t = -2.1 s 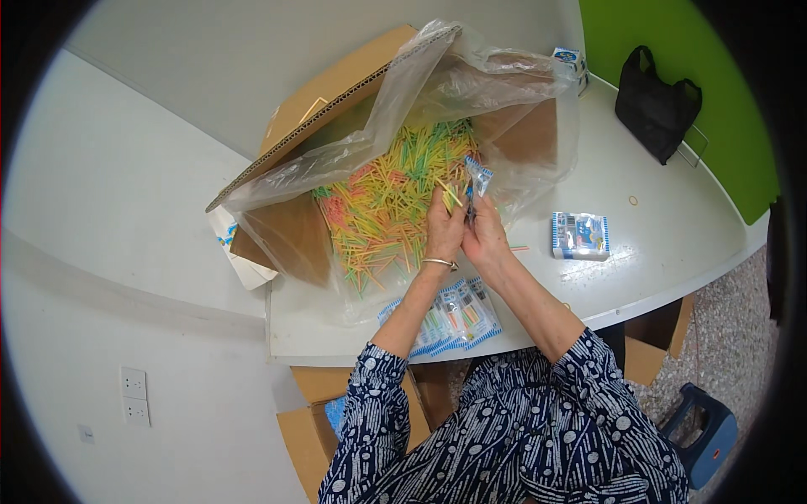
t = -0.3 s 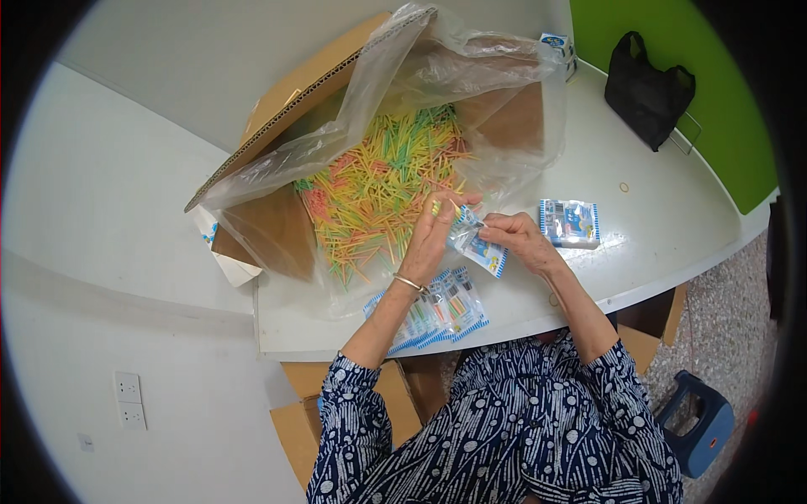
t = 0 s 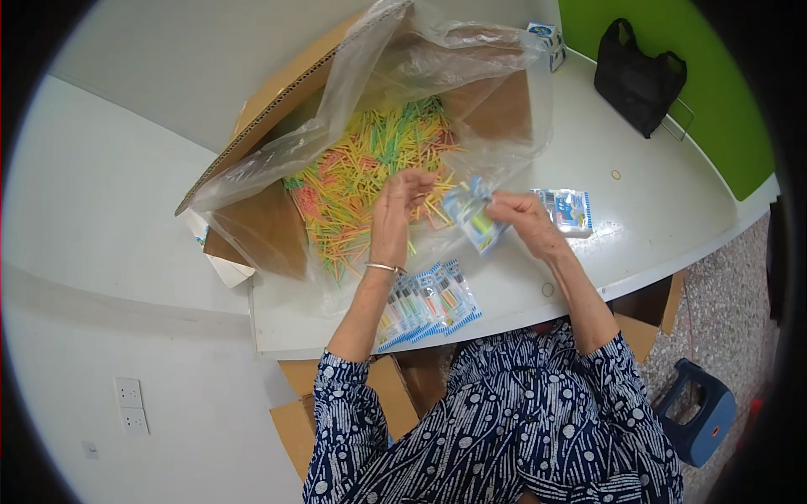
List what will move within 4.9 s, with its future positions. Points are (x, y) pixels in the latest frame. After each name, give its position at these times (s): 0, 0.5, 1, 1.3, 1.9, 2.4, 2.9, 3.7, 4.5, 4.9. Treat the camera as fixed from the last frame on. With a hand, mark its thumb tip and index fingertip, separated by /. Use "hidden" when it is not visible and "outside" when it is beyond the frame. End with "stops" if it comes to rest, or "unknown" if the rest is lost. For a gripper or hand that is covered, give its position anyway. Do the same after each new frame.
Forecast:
blue-and-white striped plastic packet: (475, 214) (560, 181) (548, 190) (536, 196) (475, 233) (462, 247) (465, 248) (469, 257) (431, 286) (374, 316)
bunch of yellow and green thin sticks: (479, 224) (551, 192) (541, 199) (536, 204) (485, 241) (472, 253) (471, 257) (470, 264) hidden hidden
few yellow and green thin sticks: hidden hidden hidden hidden hidden (419, 202) (443, 218) hidden hidden hidden
left hand: (400, 176)/(424, 174) (491, 240)/(490, 237) (482, 241)/(487, 237) (456, 240)/(463, 225) (375, 237)/(369, 224) (420, 202)/(403, 179) (431, 214)/(426, 202) (457, 231)/(456, 224) (440, 274)/(434, 240) (372, 310)/(367, 285)
right hand: (491, 211)/(484, 220) (567, 179)/(554, 177) (556, 188)/(542, 185) (550, 191)/(536, 189) (495, 227)/(487, 232) (480, 238)/(477, 249) (479, 244)/(467, 241) (476, 250)/(465, 249) (444, 300)/(440, 296) (566, 205)/(575, 179)

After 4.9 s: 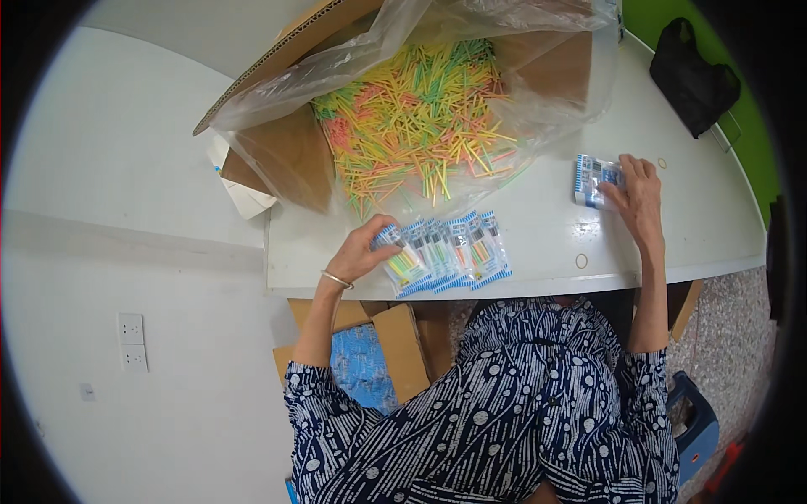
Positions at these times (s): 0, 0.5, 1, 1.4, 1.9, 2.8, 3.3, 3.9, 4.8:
blue-and-white striped plastic packet: (603, 181) (584, 164) (522, 193) (511, 212) (507, 215) (470, 224) (473, 220) (473, 222) (472, 165)
left hand: (398, 253)/(396, 226) (463, 209)/(456, 172) (500, 185)/(504, 183) (495, 193)/(495, 189) (471, 195)/(471, 183) (440, 179)/(421, 170) (388, 164)/(386, 157) (414, 169)/(409, 141) (383, 117)/(393, 121)
right hand: (611, 182)/(624, 158) (595, 172)/(599, 158) (532, 193)/(538, 159) (521, 207)/(522, 202) (518, 212)/(521, 212) (479, 220)/(479, 214) (481, 217)/(480, 211) (481, 219)/(480, 212) (484, 174)/(477, 182)

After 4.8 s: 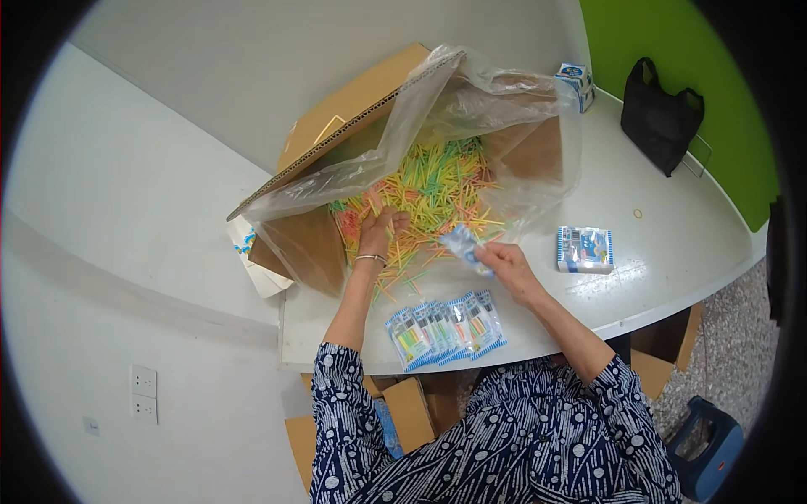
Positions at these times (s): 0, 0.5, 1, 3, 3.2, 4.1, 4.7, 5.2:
blue-and-white striped plastic packet: (467, 248) (461, 216) (455, 222) (478, 256) (478, 257) (530, 251) (513, 264) (506, 276)
bunch of thin colorful sticks: (382, 212) (433, 228) (409, 223) (480, 265) (483, 262) hidden hidden hidden
thin yellow stick: hidden hidden hidden hidden hidden (492, 222) (470, 206) hidden
left hand: (388, 208)/(397, 211) (439, 210)/(443, 207) (406, 205)/(420, 205) (467, 242)/(468, 225) (471, 245)/(469, 221) (485, 224)/(489, 214) (470, 204)/(466, 190) (500, 259)/(501, 248)
right hand: (478, 255)/(473, 262) (463, 215)/(451, 211) (464, 220)/(453, 221) (486, 253)/(474, 250) (481, 270)/(473, 263) (529, 256)/(523, 261) (512, 267)/(508, 274) (504, 284)/(503, 287)

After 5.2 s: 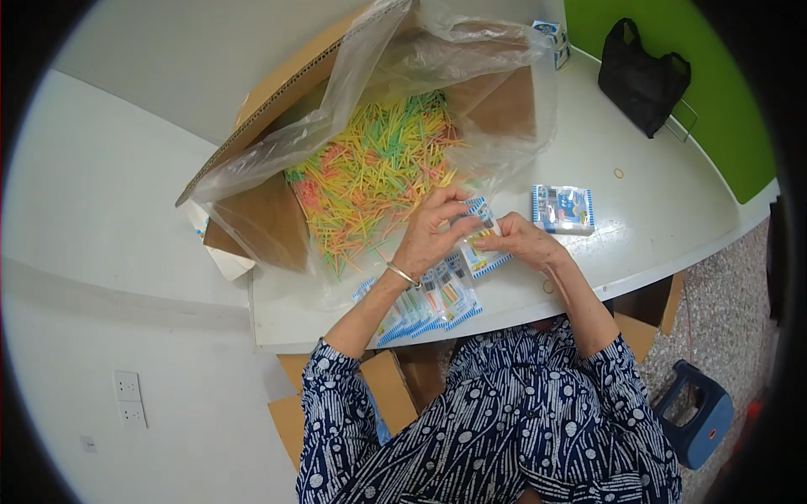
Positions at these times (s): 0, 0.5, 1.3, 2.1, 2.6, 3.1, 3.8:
blue-and-white striped plastic packet: (479, 238) (443, 287) (449, 293) stops
blue-and-white striped plastic packet: (562, 208) (557, 207) (497, 216) (458, 242) (416, 249) (416, 260) (419, 261)
left hand: (472, 219)/(473, 208) (429, 270)/(424, 256) (485, 219)/(484, 217) (417, 229)/(416, 218) (353, 247)/(353, 212) (356, 224)/(357, 203) (348, 236)/(345, 212)
right hand: (477, 246)/(476, 250) (559, 202)/(566, 187) (502, 225)/(505, 192) (475, 236)/(487, 238) (429, 243)/(431, 237) (427, 258)/(426, 253) (427, 259)/(426, 253)

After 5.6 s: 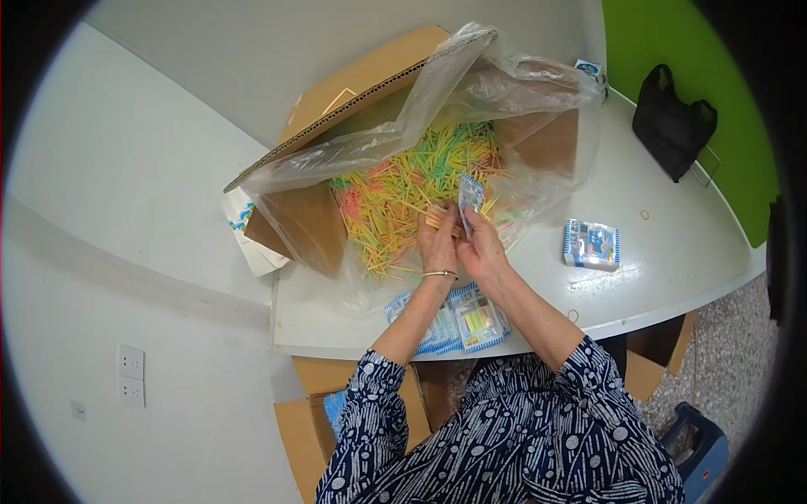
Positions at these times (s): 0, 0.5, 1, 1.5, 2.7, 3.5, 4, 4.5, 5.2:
blue-and-white striped plastic packet: (469, 204) (461, 202) (468, 210) (468, 237) (480, 256) (470, 249) (470, 252) (475, 264) (460, 317)
bunch of orange and yellow thin sticks: (436, 217) (421, 212) (404, 200) (408, 208) (430, 218) (470, 259) (472, 265) (477, 279) hidden
left hand: (450, 205)/(445, 199) (428, 203)/(429, 203) (413, 192)/(417, 191) (396, 184)/(408, 190) (451, 215)/(462, 217) (469, 232)/(459, 206) (469, 244)/(467, 219) (481, 253)/(475, 228) (474, 255)/(444, 239)
right hand: (467, 205)/(457, 203) (462, 204)/(454, 201) (474, 211)/(467, 211) (477, 235)/(472, 242) (486, 256)/(477, 260) (477, 243)/(465, 241) (477, 256)/(473, 262) (479, 273)/(473, 275) (580, 239)/(588, 223)

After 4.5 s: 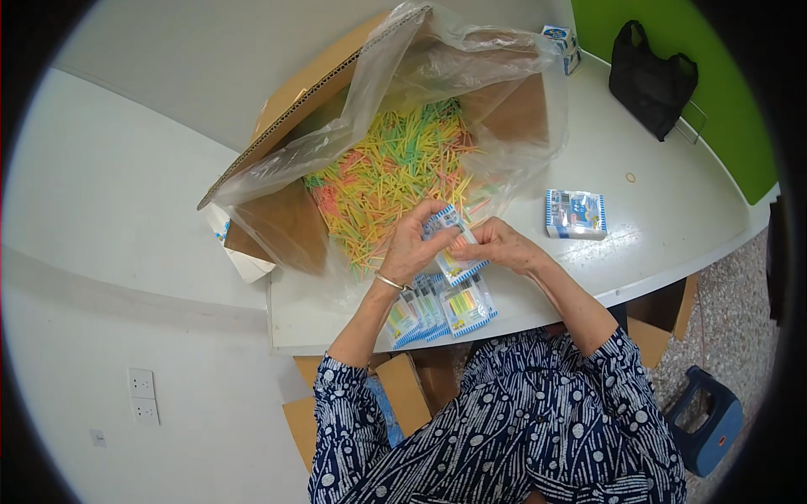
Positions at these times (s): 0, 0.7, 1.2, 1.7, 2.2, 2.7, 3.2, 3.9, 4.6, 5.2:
blue-and-white striped plastic packet: (454, 246) (445, 301) stops
blue-and-white striped plastic packet: (575, 213) (568, 212) (567, 209) (576, 201) (571, 206) (492, 213) (472, 212) (472, 197) (463, 221) (464, 220)
bunch of orange and green thin sticks: hidden hidden hidden hidden hidden hidden (403, 226) (402, 191) (413, 194) (428, 196)
left hand: (458, 235)/(449, 209) (455, 237)/(424, 223) (443, 215)/(421, 204) (419, 209)/(403, 196) (409, 198)/(406, 190) (400, 190)/(404, 193) (407, 199)/(411, 202) (416, 195)/(426, 203) (434, 196)/(439, 202) (444, 203)/(447, 206)
right hand: (457, 255)/(454, 257) (564, 208)/(570, 192) (565, 206)/(573, 187) (573, 201)/(584, 186) (567, 205)/(579, 209) (484, 210)/(492, 204) (474, 209)/(478, 191) (472, 195)/(476, 180) (457, 212)/(459, 214) (461, 213)/(463, 216)

